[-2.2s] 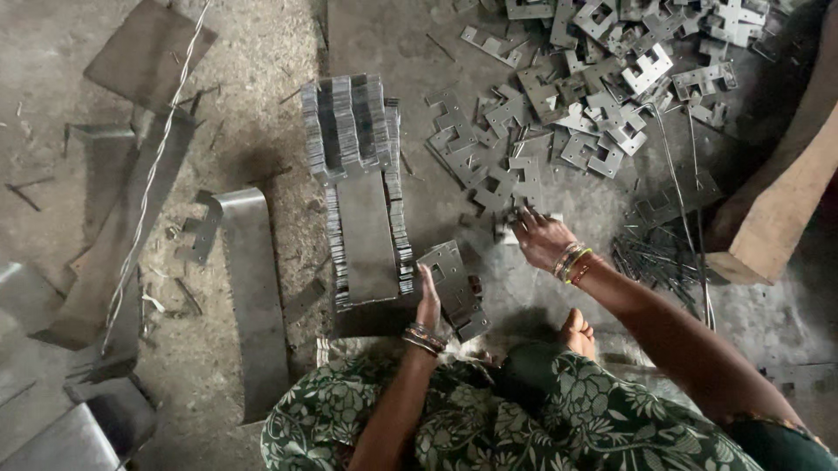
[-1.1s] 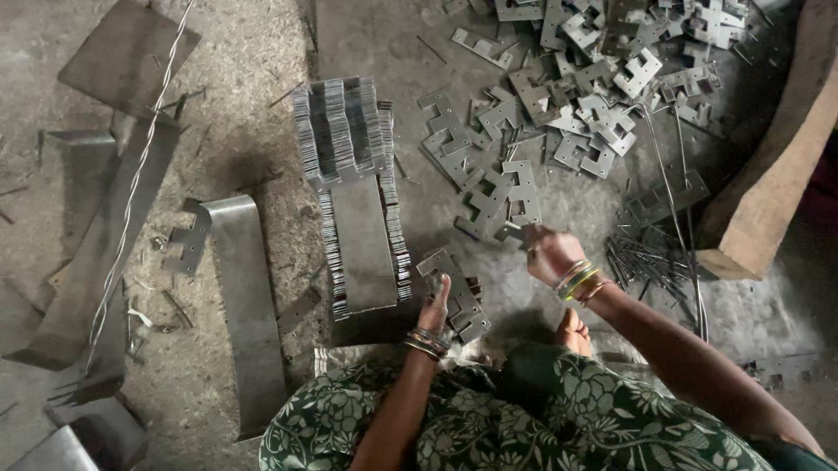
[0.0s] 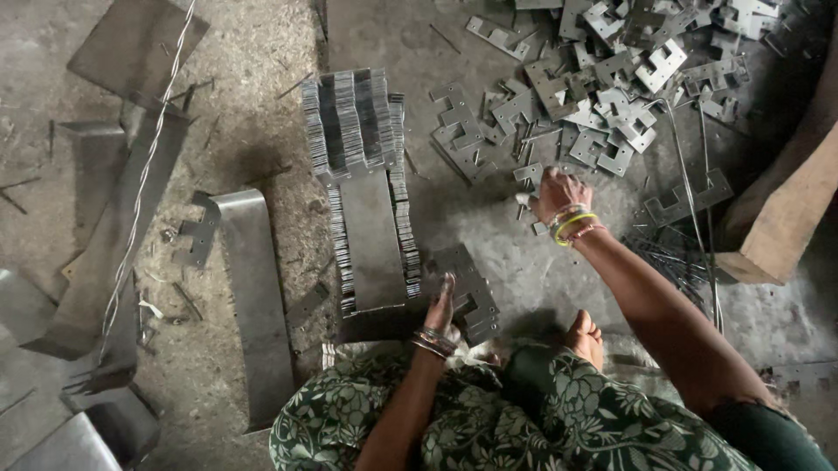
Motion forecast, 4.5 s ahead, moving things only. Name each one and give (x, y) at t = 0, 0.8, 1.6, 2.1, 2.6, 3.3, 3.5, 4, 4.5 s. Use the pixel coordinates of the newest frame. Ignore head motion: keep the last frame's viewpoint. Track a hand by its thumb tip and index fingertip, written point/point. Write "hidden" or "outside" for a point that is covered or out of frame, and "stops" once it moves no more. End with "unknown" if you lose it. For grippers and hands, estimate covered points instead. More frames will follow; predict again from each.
first stack of hinge plates: (465, 292) (471, 300) (474, 294) (474, 293) (470, 296) (481, 292) (484, 290) (469, 291) (465, 297)
grey notched hinge plate: (460, 153) (460, 153) (523, 236) (519, 241) (493, 239) hidden hidden hidden hidden
left hand: (441, 272)/(448, 279) (451, 283)/(455, 281) (449, 275)/(492, 287) (446, 275)/(474, 277) (444, 277)/(455, 280) (450, 267)/(474, 269) (440, 259)/(488, 261) (423, 267)/(443, 260) (428, 273)/(437, 267)
right hand: (518, 194)/(548, 172) (466, 161)/(484, 135) (522, 208)/(533, 180) (514, 239)/(520, 209) (483, 241)/(499, 210) (616, 242)/(617, 230) (566, 272)/(570, 250) (701, 200)/(729, 178) (692, 202)/(712, 196)

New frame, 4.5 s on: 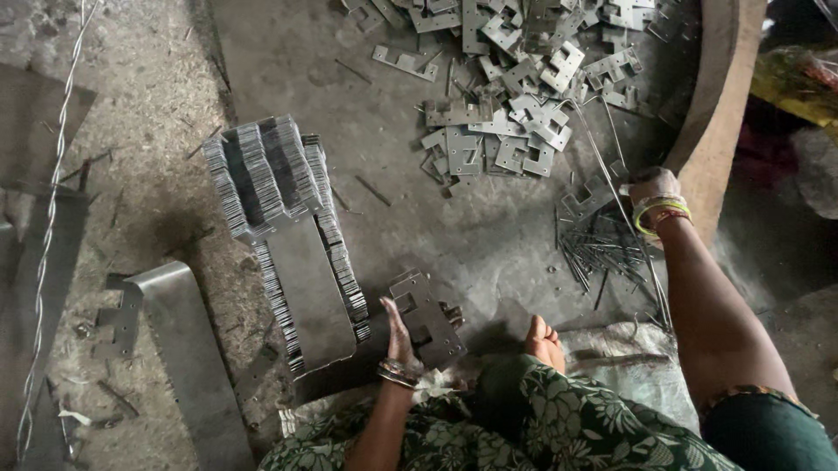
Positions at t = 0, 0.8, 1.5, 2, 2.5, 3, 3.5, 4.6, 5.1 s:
bent wire rake: (626, 209) (626, 209) (626, 209) (626, 209) (626, 209) (626, 209) (626, 209) (626, 209) (647, 198)
first stack of hinge plates: (427, 318) (436, 318) (444, 312) (483, 278) (449, 274) (445, 290) (366, 240) hidden hidden
left hand: (383, 303)/(394, 292) (388, 300)/(430, 291) (422, 297)/(448, 295) (465, 284)/(466, 274) (412, 257)/(419, 249) (420, 299)/(409, 276) (366, 328)/(343, 328) (368, 324)/(350, 326) (448, 320)/(442, 313)
right hand: (616, 186)/(633, 177) (643, 163)/(649, 145) (470, 221)/(447, 232) (486, 288)/(484, 247) (467, 296)/(467, 249) (468, 297)/(463, 274) (394, 257)/(382, 228) (546, 229)/(568, 202) (632, 251)/(657, 231)

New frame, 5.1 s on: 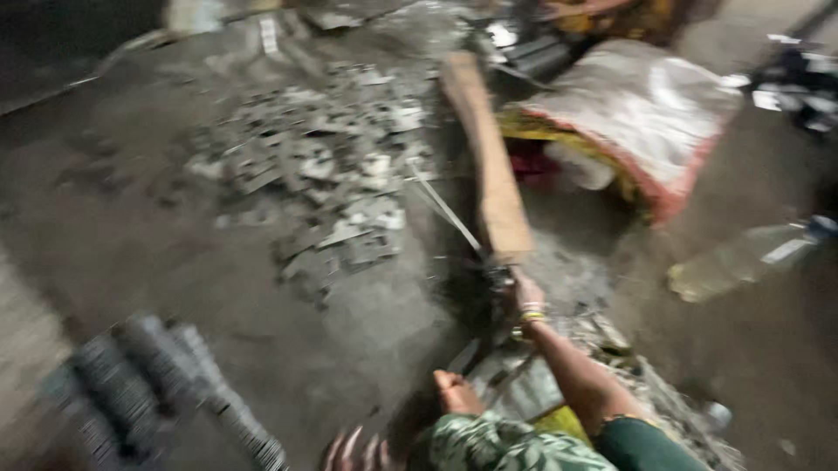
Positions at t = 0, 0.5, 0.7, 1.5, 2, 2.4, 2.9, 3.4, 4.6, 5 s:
bent wire rake: (469, 239) (420, 178) (396, 157) (405, 244) (415, 309) (452, 276) (458, 262) (442, 294) (455, 240) (455, 240)
second stack of hinge plates: hidden hidden hidden hidden hidden hidden hidden hidden (343, 345) (364, 377)
left hand: (377, 423)/(368, 419) (371, 424)/(364, 421) (364, 429)/(358, 426) (368, 421)/(365, 418) (373, 413)/(368, 415) (368, 422)/(362, 424) (377, 412)/(372, 415) (382, 414)/(378, 415) (357, 346)/(341, 339) (316, 376)/(326, 363)
right hand: (496, 279)/(503, 256) (427, 198)/(430, 187) (385, 170)/(384, 165) (420, 283)/(412, 255) (458, 367)/(447, 331) (477, 304)/(470, 281) (466, 289)/(464, 289) (494, 343)/(485, 310) (413, 334)/(408, 317) (395, 357)/(374, 325)

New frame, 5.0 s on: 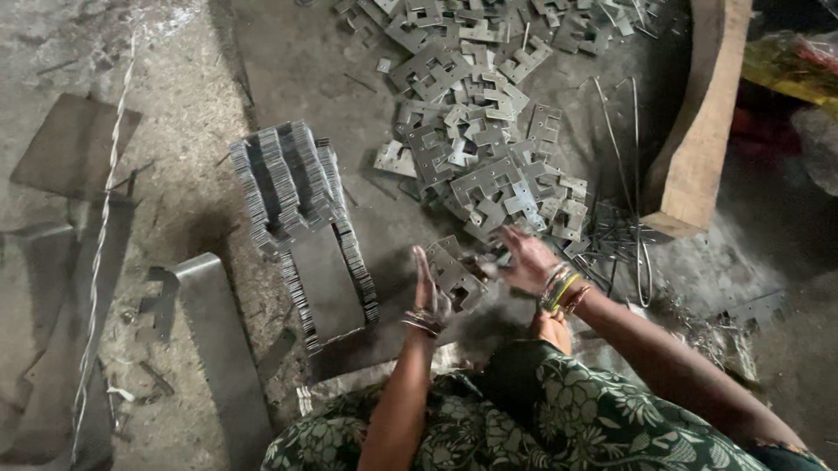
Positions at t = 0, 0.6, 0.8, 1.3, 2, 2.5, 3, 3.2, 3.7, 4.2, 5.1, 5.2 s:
second stack of hinge plates: (454, 272) (438, 275) (431, 282) (433, 279) (436, 272) (451, 270) (452, 274) (450, 277) (447, 283) (451, 278) (435, 290) (433, 290)
left hand: (416, 251)/(425, 245) (411, 255)/(449, 256) (407, 262)/(436, 258) (422, 255)/(434, 257) (410, 247)/(440, 249) (442, 255)/(455, 253) (427, 254)/(439, 246) (425, 257)/(440, 249) (421, 257)/(432, 254) (416, 258)/(427, 257) (402, 267)/(406, 274) (398, 266)/(432, 268)
right hand: (495, 269)/(488, 231) (488, 212)/(464, 181) (487, 184)/(459, 162) (498, 180)/(472, 170) (489, 220)/(465, 200) (513, 209)/(533, 175) (502, 216)/(529, 173) (505, 220)/(525, 181) (495, 220)/(468, 196) (511, 245)/(475, 217) (488, 158)/(506, 128) (489, 161)/(500, 144)

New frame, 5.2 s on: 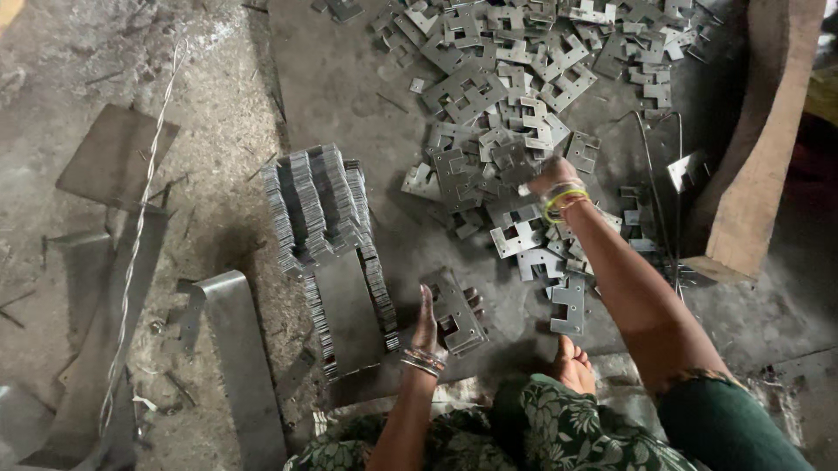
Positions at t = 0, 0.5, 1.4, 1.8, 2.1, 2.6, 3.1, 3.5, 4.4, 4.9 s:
second stack of hinge plates: (454, 311) (461, 300) (467, 306) (466, 310) (473, 309) (483, 309) (479, 313) (490, 313) (482, 315) (481, 315)
left hand: (421, 286)/(454, 288) (430, 283)/(457, 282) (445, 281)/(468, 282) (442, 283)/(451, 278) (470, 297)/(487, 294) (475, 290)/(489, 292) (474, 299)/(485, 297) (462, 286)/(469, 282) (452, 288)/(485, 292) (458, 293)/(489, 296)
right hand: (520, 184)/(532, 167) (526, 219)/(509, 191) (545, 253)/(542, 230) (580, 248)/(586, 223) (606, 261)/(587, 229) (591, 280)/(576, 273) (589, 235)/(605, 212) (579, 268)/(574, 231) (555, 280)/(546, 262) (577, 263)/(565, 237)

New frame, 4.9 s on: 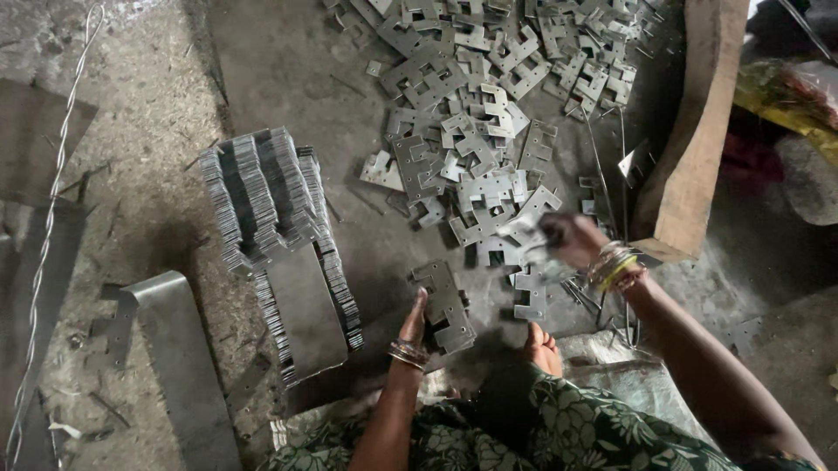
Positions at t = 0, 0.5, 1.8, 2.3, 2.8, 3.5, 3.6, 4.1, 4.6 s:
second stack of hinge plates: (444, 306) (429, 318) (441, 300) (448, 304) (444, 303) (438, 312) (440, 309) (433, 295) (437, 293)
left hand: (421, 285)/(452, 287) (411, 300)/(440, 302) (429, 297)/(446, 295) (425, 289)/(452, 288) (438, 292)/(456, 285) (434, 309)/(456, 304) (437, 305)/(457, 300) (419, 293)/(437, 284) (436, 297)/(431, 271)
right hand: (536, 251)/(524, 225) (496, 196)/(476, 167) (525, 259)/(505, 227) (522, 261)/(522, 235) (512, 283)/(518, 280) (536, 236)/(548, 226) (539, 248)/(542, 232) (468, 307)/(453, 287) (467, 290)/(458, 241)

